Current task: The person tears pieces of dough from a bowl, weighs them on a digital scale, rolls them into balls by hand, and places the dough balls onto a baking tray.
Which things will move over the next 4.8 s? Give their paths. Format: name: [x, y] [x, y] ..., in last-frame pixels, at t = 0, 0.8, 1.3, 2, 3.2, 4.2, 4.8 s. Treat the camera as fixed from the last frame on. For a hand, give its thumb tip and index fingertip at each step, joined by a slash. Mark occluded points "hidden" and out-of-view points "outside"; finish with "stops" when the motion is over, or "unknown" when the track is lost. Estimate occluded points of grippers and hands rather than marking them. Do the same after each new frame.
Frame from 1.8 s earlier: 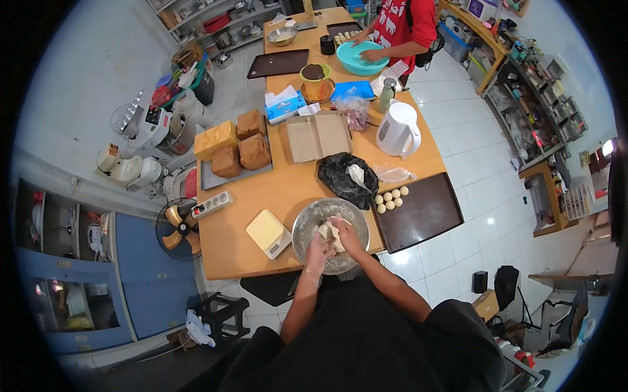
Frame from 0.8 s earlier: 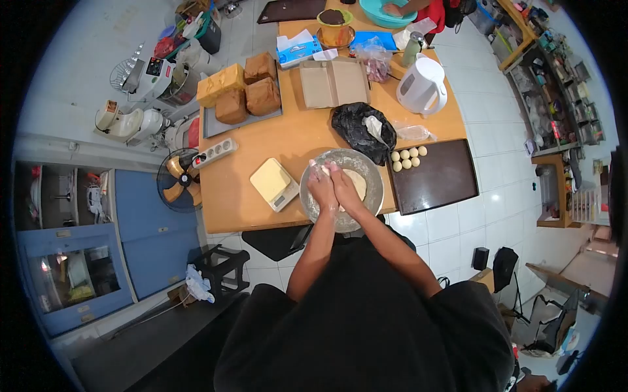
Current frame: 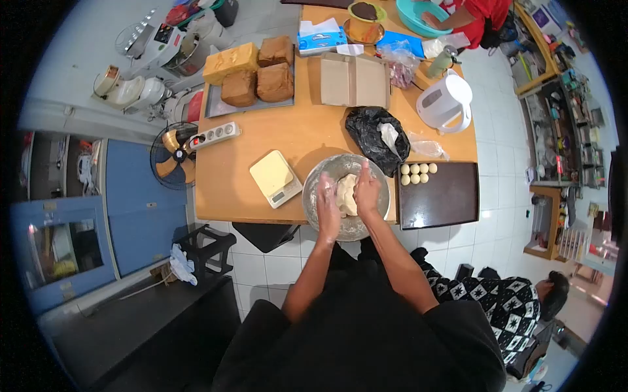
left hand: [325, 186]/[324, 175] [344, 194]/[347, 180] [332, 197]/[346, 194] [333, 205]/[346, 190] [354, 201]/[356, 179] [321, 172]/[328, 157] [317, 165]/[324, 158]
right hand: [367, 163]/[360, 185] [351, 174]/[345, 169] [360, 179]/[354, 192] [359, 164]/[367, 153] [353, 174]/[341, 164] [336, 180]/[328, 167] [346, 199]/[336, 196]

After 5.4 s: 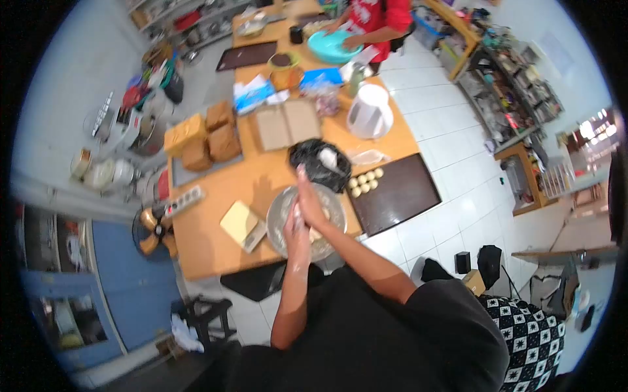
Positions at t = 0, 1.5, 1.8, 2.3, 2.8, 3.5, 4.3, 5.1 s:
small piece of dough: [297, 212] hidden hidden [305, 216] [303, 227] hidden hidden hidden
left hand: [297, 208]/[301, 195] [281, 222]/[292, 210] [272, 206]/[285, 202] [295, 214]/[301, 212] [288, 207]/[299, 209] [308, 208]/[316, 204] [294, 213]/[307, 199] [297, 216]/[303, 208]
right hand: [301, 180]/[300, 168] [289, 231]/[284, 224] [289, 216]/[284, 214] [320, 200]/[314, 199] [303, 229]/[299, 230] [324, 196]/[313, 198] [302, 203]/[302, 185] [310, 201]/[303, 199]

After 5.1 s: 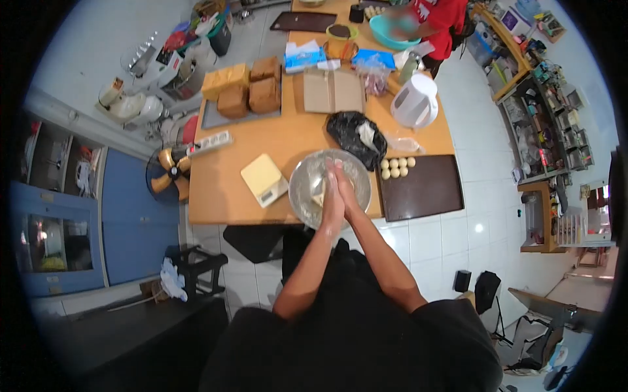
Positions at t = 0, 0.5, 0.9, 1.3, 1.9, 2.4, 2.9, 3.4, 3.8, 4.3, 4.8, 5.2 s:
small piece of dough: hidden hidden [326, 177] [318, 155] [328, 156] [332, 173] [335, 175] [332, 186] [329, 175] [324, 159] [314, 158] [316, 165]
left hand: [328, 175]/[334, 171] [315, 162]/[322, 160] [326, 173]/[335, 170] [311, 142]/[323, 148] [312, 152]/[317, 146] [323, 168]/[333, 164] [330, 168]/[332, 160] [323, 154]/[318, 150] [326, 150]/[327, 147] [311, 143]/[327, 132] [308, 158]/[322, 161] [308, 162]/[319, 174]
right hand: [345, 164]/[336, 163] [324, 167]/[322, 163] [335, 154]/[340, 146] [337, 147]/[339, 134] [330, 159]/[326, 156] [331, 177]/[341, 156] [340, 174]/[328, 170] [340, 178]/[328, 176] [339, 160]/[329, 155] [333, 149]/[324, 150] [327, 161]/[316, 156] [336, 170]/[323, 166]

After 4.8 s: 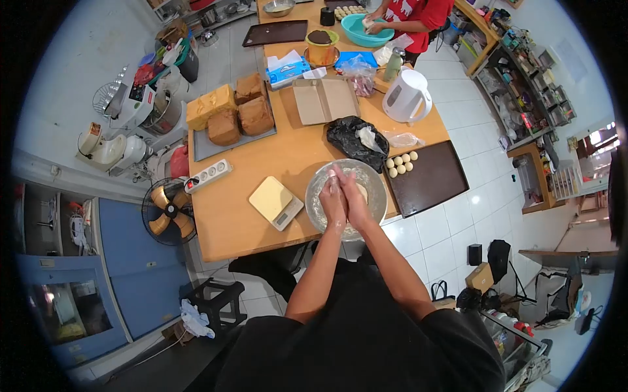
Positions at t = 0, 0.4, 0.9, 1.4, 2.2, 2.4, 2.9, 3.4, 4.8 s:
small piece of dough: [333, 173] [336, 180] [340, 188] [341, 188] [344, 188] stops
left hand: [328, 175]/[339, 174] [326, 178]/[337, 187] [335, 176]/[326, 169] [326, 161]/[343, 153] [344, 180]/[330, 164] [341, 187]/[331, 178] [337, 190]/[353, 178] [338, 179]/[337, 174] [326, 190]/[318, 177]
right hand: [349, 175]/[333, 172] [357, 181]/[341, 179] [345, 183]/[340, 196] [333, 183]/[335, 164] [362, 172]/[339, 173] [357, 177]/[346, 179] [339, 201]/[336, 189] [361, 180]/[337, 183] [349, 171]/[341, 190]

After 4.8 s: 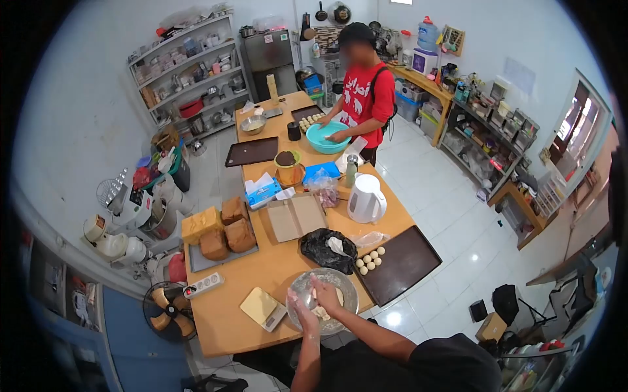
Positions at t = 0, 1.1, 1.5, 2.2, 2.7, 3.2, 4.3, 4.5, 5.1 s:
small piece of dough: [314, 292] [315, 297] [319, 295] [326, 292] [328, 300] hidden hidden hidden hidden
left hand: [294, 298]/[289, 287] [314, 293]/[318, 282] [295, 284]/[299, 279] [325, 290]/[325, 284] [325, 299]/[319, 288] [312, 283]/[324, 273] [294, 287]/[306, 279] [300, 286]/[308, 276] [315, 279]/[308, 268]
right hand: [313, 280]/[309, 295] [317, 272]/[315, 269] [308, 286]/[300, 284] [334, 275]/[328, 277] [328, 274]/[319, 278] [309, 300]/[306, 290] [305, 292]/[301, 285] [308, 282]/[302, 279] [323, 274]/[310, 271]

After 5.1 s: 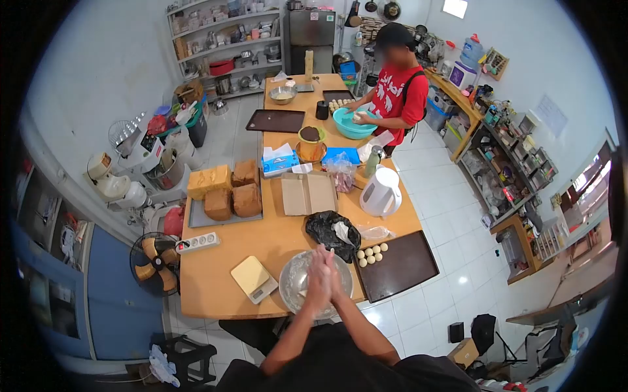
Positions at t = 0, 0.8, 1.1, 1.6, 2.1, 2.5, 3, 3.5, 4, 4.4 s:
left hand: [320, 259]/[314, 247] [311, 253]/[304, 236] [313, 283]/[306, 254] [288, 242]/[287, 225] [285, 245]/[293, 238] [293, 253]/[305, 246] [290, 261]/[299, 248] [293, 278]/[297, 265] [315, 290]/[321, 283] [311, 286]/[315, 278]
right hand: [329, 256]/[315, 250] [329, 249]/[311, 243] [319, 249]/[304, 240] [306, 256]/[293, 247] [298, 258]/[297, 245] [306, 260]/[304, 247] [308, 264]/[299, 256] [308, 269]/[292, 266] stops

